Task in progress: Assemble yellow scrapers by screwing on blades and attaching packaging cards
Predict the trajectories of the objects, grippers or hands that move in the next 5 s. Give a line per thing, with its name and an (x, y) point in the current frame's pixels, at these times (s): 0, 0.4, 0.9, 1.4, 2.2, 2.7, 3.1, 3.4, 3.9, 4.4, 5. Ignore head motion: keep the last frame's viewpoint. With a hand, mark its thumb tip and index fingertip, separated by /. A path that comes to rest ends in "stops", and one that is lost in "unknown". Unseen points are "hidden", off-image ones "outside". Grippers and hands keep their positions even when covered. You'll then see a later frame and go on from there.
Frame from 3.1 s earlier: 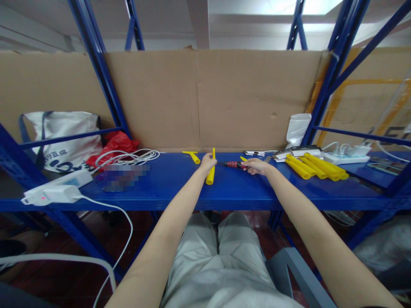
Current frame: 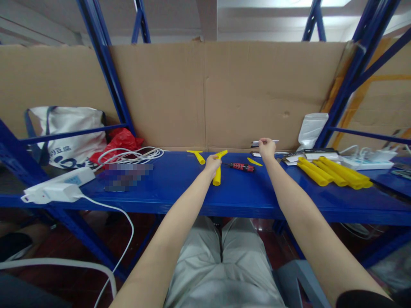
yellow scraper: (218, 169) (218, 169) (218, 168) (218, 169) (219, 165) (217, 165) (216, 167) (216, 168) (211, 160) (209, 159) (206, 158)
black and white packaging card: (265, 143) (262, 142) (241, 147) (234, 151) (233, 153) (231, 150) (236, 147) (239, 147) (236, 148) (232, 150) (233, 151)
left hand: (220, 163)/(219, 155) (219, 163)/(222, 156) (225, 153)/(225, 154) (225, 153)/(223, 155) (225, 154)/(221, 153) (222, 152)/(219, 153) (217, 156)/(217, 153) (217, 160)/(211, 152) (209, 153)/(204, 150) unknown
right hand: (259, 141)/(258, 140) (256, 143)/(256, 140) (236, 151)/(235, 150) (230, 159)/(229, 155) (244, 152)/(242, 154) (241, 150)/(243, 152) (244, 145)/(247, 151) (245, 144)/(249, 150) (246, 144)/(249, 148) (243, 147)/(245, 150) (243, 146)/(246, 150)

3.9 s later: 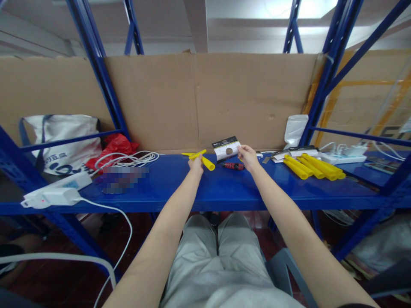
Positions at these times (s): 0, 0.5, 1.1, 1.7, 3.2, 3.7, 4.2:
yellow scraper: (205, 161) (203, 160) (200, 159) hidden (229, 169) (224, 168) (229, 172)
black and white packaging card: (227, 149) (222, 150) (224, 152) (214, 155) (221, 149) (213, 154) (215, 156)
right hand: (235, 145)/(238, 148) (232, 147)/(235, 150) (233, 146)/(235, 150) (225, 154)/(229, 156) (228, 150)/(232, 154) (224, 157)/(225, 152) (222, 166)/(217, 164)

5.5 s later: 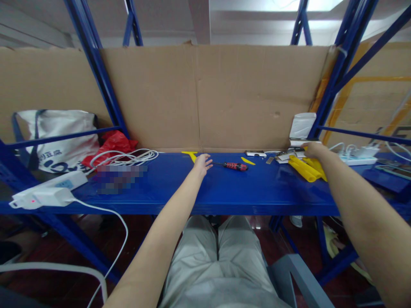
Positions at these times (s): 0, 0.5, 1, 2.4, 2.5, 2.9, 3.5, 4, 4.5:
yellow scraper: (307, 149) (334, 169) (331, 167) stops
black and white packaging card: (301, 144) (309, 152) stops
yellow scraper: (193, 157) (193, 157) (191, 155) (219, 163) (220, 163) (219, 163) (215, 163) stops
left hand: (209, 156)/(208, 154) (209, 156)/(207, 155) (203, 157)/(201, 154) (214, 169)/(214, 166) (215, 169)/(214, 166) (219, 167)/(215, 163) (216, 167)/(213, 163) stops
right hand: (305, 151)/(299, 148) (301, 161)/(299, 157) (270, 150)/(269, 145) (272, 159)/(269, 157) (272, 160)/(269, 158) (267, 162)/(267, 162) (268, 163)/(274, 161) (269, 160)/(275, 161) (266, 159)/(275, 160)

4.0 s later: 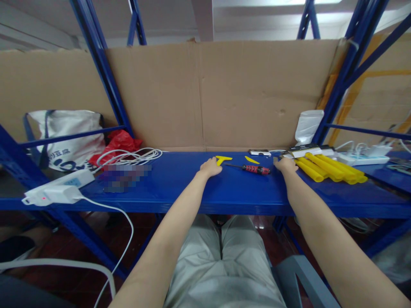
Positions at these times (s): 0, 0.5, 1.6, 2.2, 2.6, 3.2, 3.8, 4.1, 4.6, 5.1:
yellow scraper: (219, 163) (219, 162) (219, 162) (220, 162) (228, 164) (221, 164) stops
metal scraper blade: (275, 160) (273, 159) (241, 149) (237, 148) (240, 146) (249, 150) (232, 156) (228, 157) (231, 156) (231, 155)
left hand: (219, 167)/(217, 162) (220, 167)/(217, 162) (217, 167)/(218, 161) (217, 168)/(222, 166) (223, 170)/(230, 167) (219, 168)/(221, 167) (219, 167)/(222, 161) stops
right hand: (274, 160)/(280, 160) (270, 159)/(279, 160) (242, 151)/(249, 155) (242, 151)/(244, 153) (244, 151)/(245, 152) (251, 153)/(253, 154) (240, 159)/(240, 159) (235, 160)/(235, 162) stops

